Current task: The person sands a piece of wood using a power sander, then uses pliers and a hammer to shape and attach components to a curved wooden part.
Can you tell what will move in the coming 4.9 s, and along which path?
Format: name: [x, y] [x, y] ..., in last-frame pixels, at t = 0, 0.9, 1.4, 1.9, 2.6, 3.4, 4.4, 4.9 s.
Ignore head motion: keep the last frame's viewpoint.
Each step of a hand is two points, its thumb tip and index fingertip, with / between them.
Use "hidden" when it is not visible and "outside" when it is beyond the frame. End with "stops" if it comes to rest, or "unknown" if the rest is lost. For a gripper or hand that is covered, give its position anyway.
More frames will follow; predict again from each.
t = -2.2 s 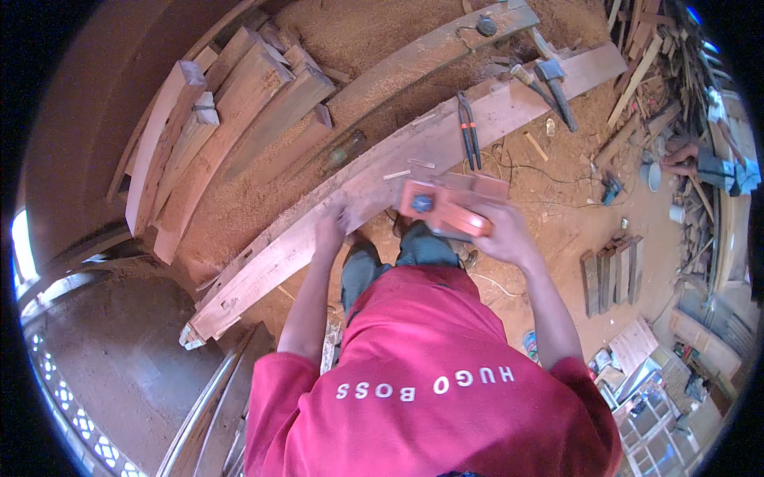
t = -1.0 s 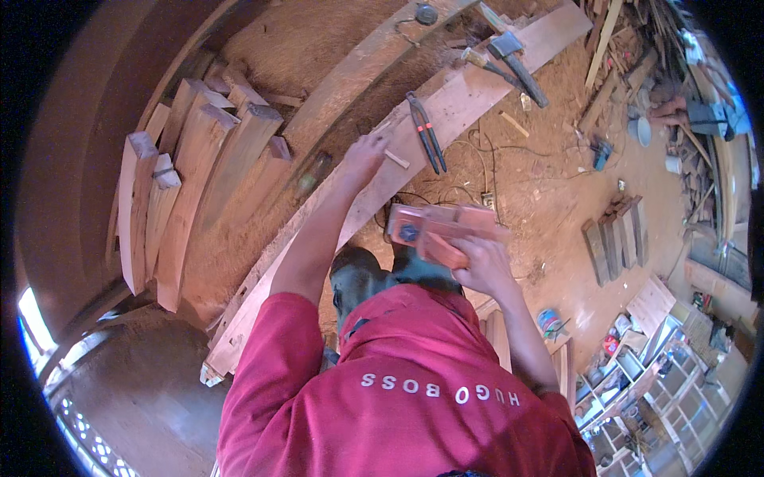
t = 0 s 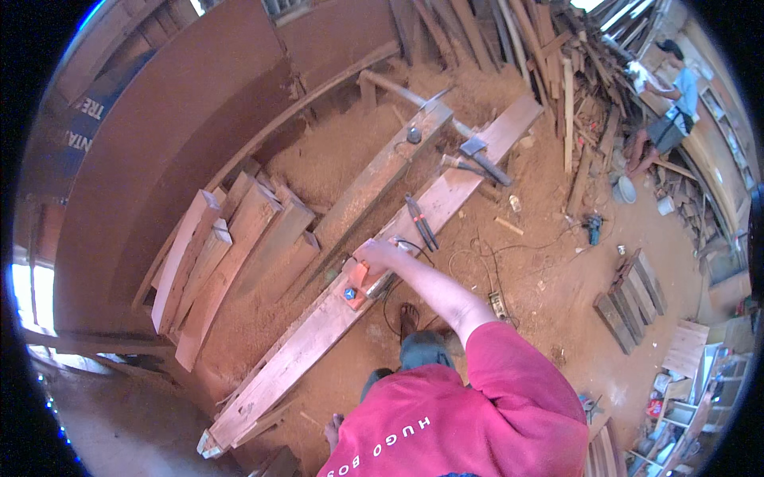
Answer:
weathered grey wood block: [651, 280] [651, 280] [651, 280] [651, 280] [651, 280] [642, 277] [690, 326] [662, 345]
left hand: [343, 413]/[346, 416] [403, 366]/[395, 366] [531, 372]/[526, 364] [546, 317]/[544, 309] [638, 275]/[632, 272] [638, 377]/[632, 381] [681, 325]/[684, 307] [661, 380]/[651, 356]
right hand: [367, 274]/[363, 262] [471, 475]/[473, 474] [535, 442]/[535, 442] [597, 386]/[596, 385] [658, 322]/[659, 322] [644, 289]/[648, 273] [701, 322]/[687, 330] [700, 297]/[689, 302]

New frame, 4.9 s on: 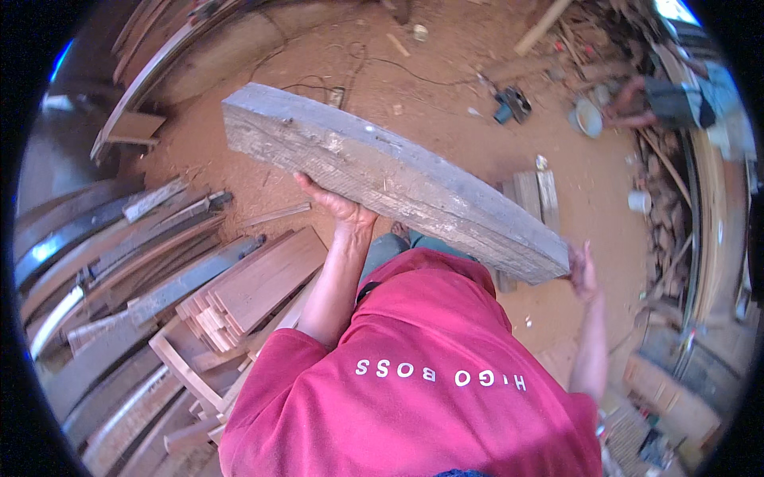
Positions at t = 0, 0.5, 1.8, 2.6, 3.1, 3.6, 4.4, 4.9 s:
weathered grey wood block: [400, 179] [265, 125] [155, 101] [134, 90] [140, 63] [144, 69] stops
left hand: [294, 179]/[327, 137] [153, 190]/[168, 156] [117, 168]/[129, 149] [106, 138]/[116, 124] [117, 95]/[126, 79] [123, 95]/[133, 88] [148, 63]/[144, 54] [144, 66]/[139, 63]
right hand: [586, 242]/[562, 240] [468, 73]/[435, 75] outside/[193, 16] outside/[175, 8] outside [154, 20]/[164, 18] [179, 10]/[186, 7] outside

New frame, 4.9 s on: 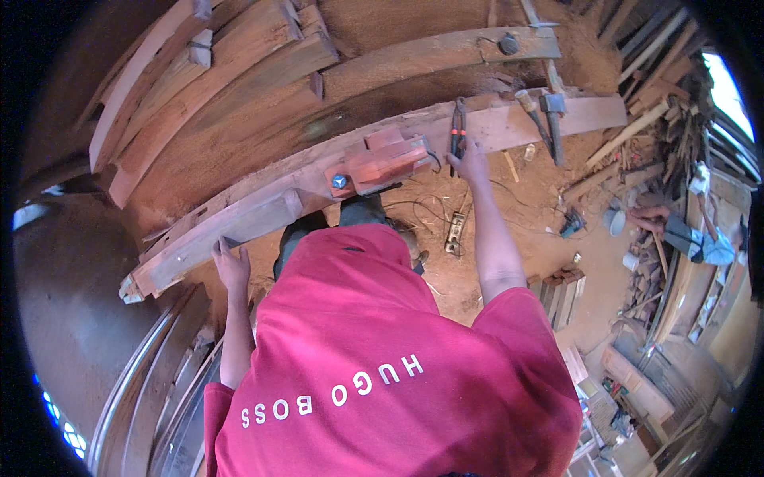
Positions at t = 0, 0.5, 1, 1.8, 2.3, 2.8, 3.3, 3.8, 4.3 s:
black pincers with orange bands: [457, 134] [472, 130] [277, 192] [209, 243] [204, 276] [236, 263] [251, 280] [269, 298] [201, 262]
hatchet-like hammer with dark handle: [554, 119] [554, 119] [554, 119] [554, 119] [554, 119] [554, 119] [554, 119] [562, 111] [388, 182]
left hand: [241, 248]/[219, 235] [238, 250]/[226, 243] [241, 267]/[239, 248] [173, 242]/[172, 241] [194, 273]/[178, 251] [242, 274]/[235, 276] [279, 314]/[276, 323] [276, 295]/[275, 305] [203, 260]/[202, 268]
right hand: [453, 152]/[468, 144] [478, 141]/[472, 141] [286, 216]/[288, 206] [215, 260]/[216, 253] [214, 291]/[217, 280] [393, 183]/[403, 180] [532, 134]/[546, 131] [562, 128]/[572, 124] [407, 168]/[421, 162]

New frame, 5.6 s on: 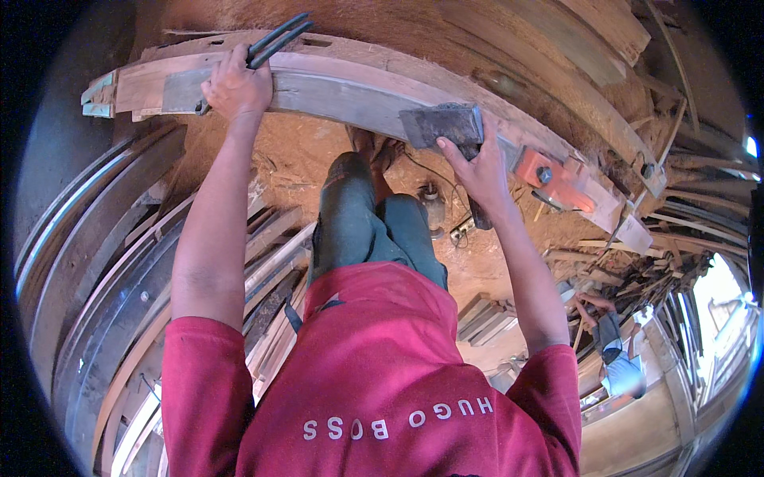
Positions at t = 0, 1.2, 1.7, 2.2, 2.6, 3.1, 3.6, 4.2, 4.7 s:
black pincers with orange bands: [251, 60] [259, 65] [258, 63] [249, 61] [358, 151] [374, 141] [396, 138] [385, 134] [288, 103]
hatchet-like hammer with dark handle: [454, 141] [415, 158] [432, 154] [490, 142] [503, 144] [509, 150] [511, 148] [502, 137] [495, 130]
weathered grey wood block: [340, 100] [337, 102] [340, 101] [335, 98] [370, 110] stops
left hand: [260, 59]/[248, 51] [268, 60]/[256, 52] [265, 59]/[256, 51] [263, 58]/[246, 53] [395, 149]/[356, 122] [407, 140]/[375, 116] [401, 137]/[368, 127] [399, 139]/[366, 132] [235, 91]/[241, 95]
right hand: [442, 143]/[475, 114] [417, 163]/[455, 152] [432, 160]/[464, 142] [488, 169]/[486, 139] [475, 167]/[486, 127] [469, 167]/[485, 123] [468, 165]/[487, 122] stops

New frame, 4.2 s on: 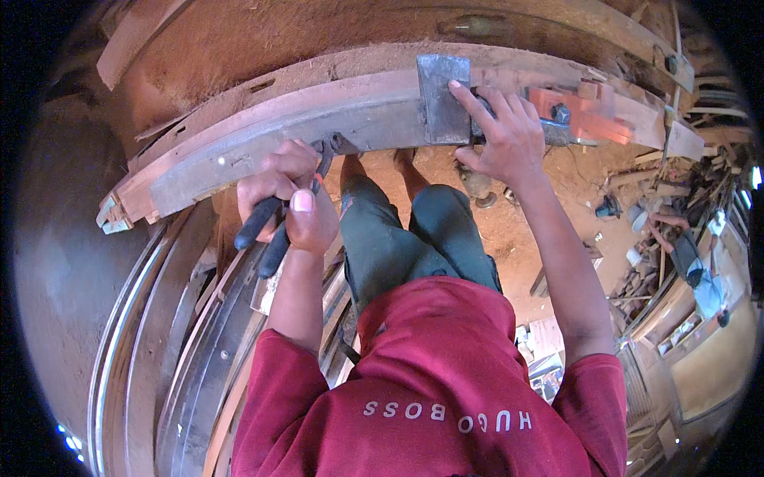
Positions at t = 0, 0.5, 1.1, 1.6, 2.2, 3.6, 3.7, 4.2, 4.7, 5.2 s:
black pincers with orange bands: [298, 191] [228, 191] [164, 142] [297, 163] [322, 159] [306, 161] [304, 160] [233, 159] [122, 151] [135, 249]
hatchet-like hammer with dark handle: [461, 105] [445, 96] [439, 111] [470, 119] [483, 121] [473, 109] [471, 106] [446, 101] [443, 110] [408, 106]
left hand: [310, 193]/[285, 195] [174, 212]/[184, 207] [113, 201]/[92, 168] [270, 205]/[158, 166] [323, 196]/[182, 181] [287, 160]/[248, 157] [276, 158]/[238, 159] [178, 165]/[177, 166] [84, 216]/[80, 178] [100, 253]/[100, 231]
right hand: [466, 146]/[454, 84] [466, 146]/[455, 79] [470, 144]/[459, 81] [463, 141]/[456, 81] [457, 139]/[453, 80] [461, 145]/[452, 83] [463, 146]/[455, 84] [470, 149]/[459, 82] [471, 146]/[462, 80] [482, 141]/[469, 79]

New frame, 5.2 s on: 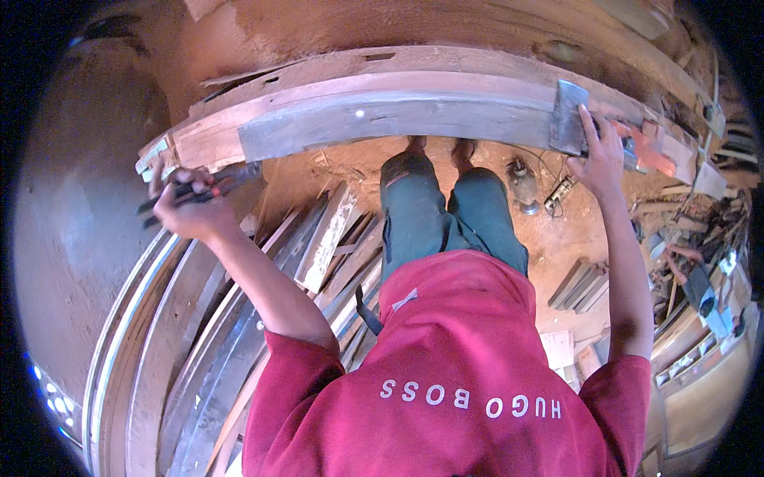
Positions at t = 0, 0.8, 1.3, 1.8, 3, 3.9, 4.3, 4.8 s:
black pincers with orange bands: [210, 190] [437, 195] [499, 197] [679, 182] hidden [676, 189] hidden hidden
hatchet-like hammer with dark handle: [578, 123] [578, 138] [696, 191] [696, 172] [730, 198] [709, 229] [679, 226] [674, 217]
wooden-handled chisel: [698, 170] [698, 170] [698, 170] [698, 170] [679, 144] [575, 147] [586, 148] [603, 179]
left hand: [168, 184]/[173, 158] [478, 197]/[472, 124] [518, 205]/[504, 186] [677, 210]/[686, 192] [728, 195]/[720, 178] [609, 193]/[607, 177] [611, 186]/[596, 171] [614, 196]/[595, 175]
right hand: [576, 155]/[582, 106] [566, 173]/[588, 153] [651, 195]/[663, 187] [664, 175]/[671, 173] [689, 182]/[693, 175] [689, 220]/[694, 218] [647, 224]/[656, 225] [626, 229]/[641, 217]

